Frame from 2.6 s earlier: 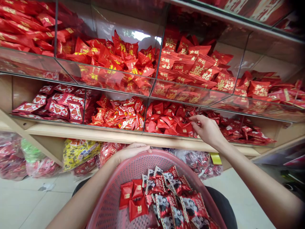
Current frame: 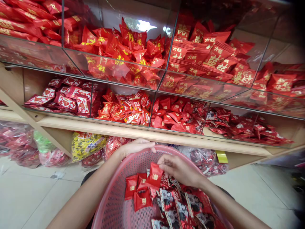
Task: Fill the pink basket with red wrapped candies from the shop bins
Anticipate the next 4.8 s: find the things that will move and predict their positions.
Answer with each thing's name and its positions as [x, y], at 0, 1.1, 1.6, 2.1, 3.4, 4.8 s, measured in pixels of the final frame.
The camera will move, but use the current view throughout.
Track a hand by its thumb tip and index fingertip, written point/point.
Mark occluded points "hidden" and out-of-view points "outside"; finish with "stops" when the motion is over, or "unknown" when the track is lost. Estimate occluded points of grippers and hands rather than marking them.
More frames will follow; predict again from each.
red wrapped candy: [154, 176] [144, 180] stops
red wrapped candy: hidden hidden [183, 126] [195, 126] [156, 157] [153, 183]
left hand: [155, 144]/[156, 153] [155, 142]/[149, 155] [154, 143]/[150, 155] unknown
right hand: [162, 166]/[161, 169] [182, 131]/[183, 136] [184, 126]/[185, 132] [204, 132]/[202, 134] [166, 161]/[163, 155] [148, 183]/[147, 179]

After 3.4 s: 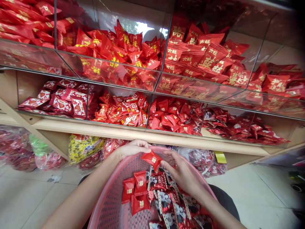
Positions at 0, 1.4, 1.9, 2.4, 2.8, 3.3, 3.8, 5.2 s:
pink plastic basket: [158, 197] [160, 201] [159, 202] [159, 202] [161, 201] [163, 202] [165, 197] [167, 193]
red wrapped candy: [152, 160] [150, 186] [122, 215] [125, 215] [128, 210] [134, 205] stops
left hand: [152, 151]/[149, 153] [152, 145]/[152, 154] [152, 145]/[151, 153] [153, 152]/[153, 152] [147, 160]/[148, 159] [148, 160]/[152, 159] [153, 159]/[155, 158] [154, 156]/[156, 152]
right hand: [163, 163]/[161, 157] [145, 186]/[145, 182] [122, 212]/[127, 209] [130, 212]/[132, 204] [138, 216]/[134, 204] [184, 156]/[186, 160] [194, 164]/[197, 176] [175, 119]/[176, 110]

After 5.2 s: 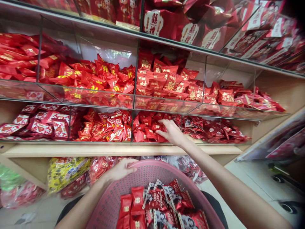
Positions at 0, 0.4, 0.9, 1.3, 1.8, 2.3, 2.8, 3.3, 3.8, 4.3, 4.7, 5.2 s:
pink plastic basket: [155, 209] [154, 214] [151, 215] [151, 216] [151, 216] [151, 213] [152, 215] [152, 215] [152, 216] stops
red wrapped candy: hidden [159, 128] [162, 147] [136, 190] [141, 186] [139, 188] stops
red wrapped candy: hidden hidden hidden hidden hidden hidden [162, 130] [163, 131] [147, 173] [134, 202] [137, 206] [137, 206]
right hand: [157, 131]/[157, 123] [156, 131]/[157, 124] [162, 156]/[161, 144] [136, 195]/[132, 185] [143, 191]/[138, 182] [159, 146]/[159, 144] [157, 134]/[165, 134] [160, 133]/[167, 133] [151, 178]/[155, 175] [137, 211]/[138, 198] [153, 213]/[151, 194] [151, 214]/[146, 192]

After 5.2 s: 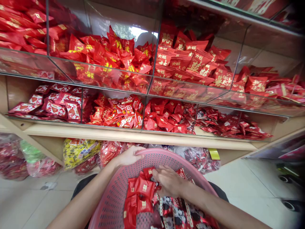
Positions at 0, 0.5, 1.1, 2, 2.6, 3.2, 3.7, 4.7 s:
red wrapped candy: hidden hidden hidden hidden hidden [161, 119] [168, 127] [145, 172]
left hand: [147, 157]/[150, 152] [145, 157]/[149, 152] [146, 157]/[150, 152] [146, 157]/[150, 153] [146, 157]/[150, 153] [147, 157]/[150, 152] [146, 157]/[149, 153] [146, 150]/[147, 157]
right hand: [158, 195]/[153, 177] [170, 182]/[167, 173] [189, 179]/[187, 176] [149, 196]/[145, 182] [165, 134]/[169, 132] [161, 122]/[167, 119] [170, 130]/[176, 129] [147, 176]/[146, 168]

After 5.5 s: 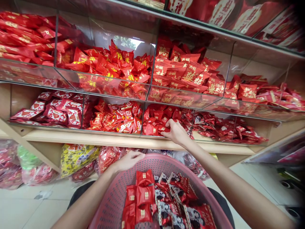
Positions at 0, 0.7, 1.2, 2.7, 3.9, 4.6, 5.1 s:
red wrapped candy: hidden [166, 131] [167, 141] [127, 196] stops
red wrapped candy: hidden hidden hidden hidden [153, 159] [143, 173] [138, 177]
left hand: [146, 156]/[148, 161] [146, 156]/[148, 160] [146, 157]/[147, 162] [145, 158]/[145, 162] [145, 155]/[146, 161] [141, 150]/[145, 158] [141, 149]/[146, 159]
right hand: [163, 132]/[166, 127] [168, 133]/[170, 128] [171, 147]/[171, 141] [142, 163]/[138, 162] [164, 155]/[164, 157] [150, 171]/[154, 173] [163, 146]/[165, 150]

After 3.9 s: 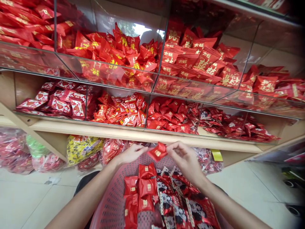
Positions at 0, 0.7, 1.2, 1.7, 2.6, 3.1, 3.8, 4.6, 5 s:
red wrapped candy: [158, 152] [146, 166] [141, 169] stops
red wrapped candy: hidden hidden hidden [166, 126] [165, 139] [160, 161] [152, 162] stops
left hand: [148, 148]/[149, 154] [144, 143]/[148, 152] [145, 142]/[149, 152] [144, 143]/[149, 152] [146, 145]/[149, 152] [147, 147]/[149, 154] stops
right hand: [168, 149]/[168, 151] [153, 164]/[157, 166] [167, 140]/[169, 145] [164, 122]/[163, 125] [177, 134]/[177, 139] [169, 154]/[171, 161] [160, 156]/[161, 164] [158, 124]/[155, 120] [164, 119]/[161, 118]

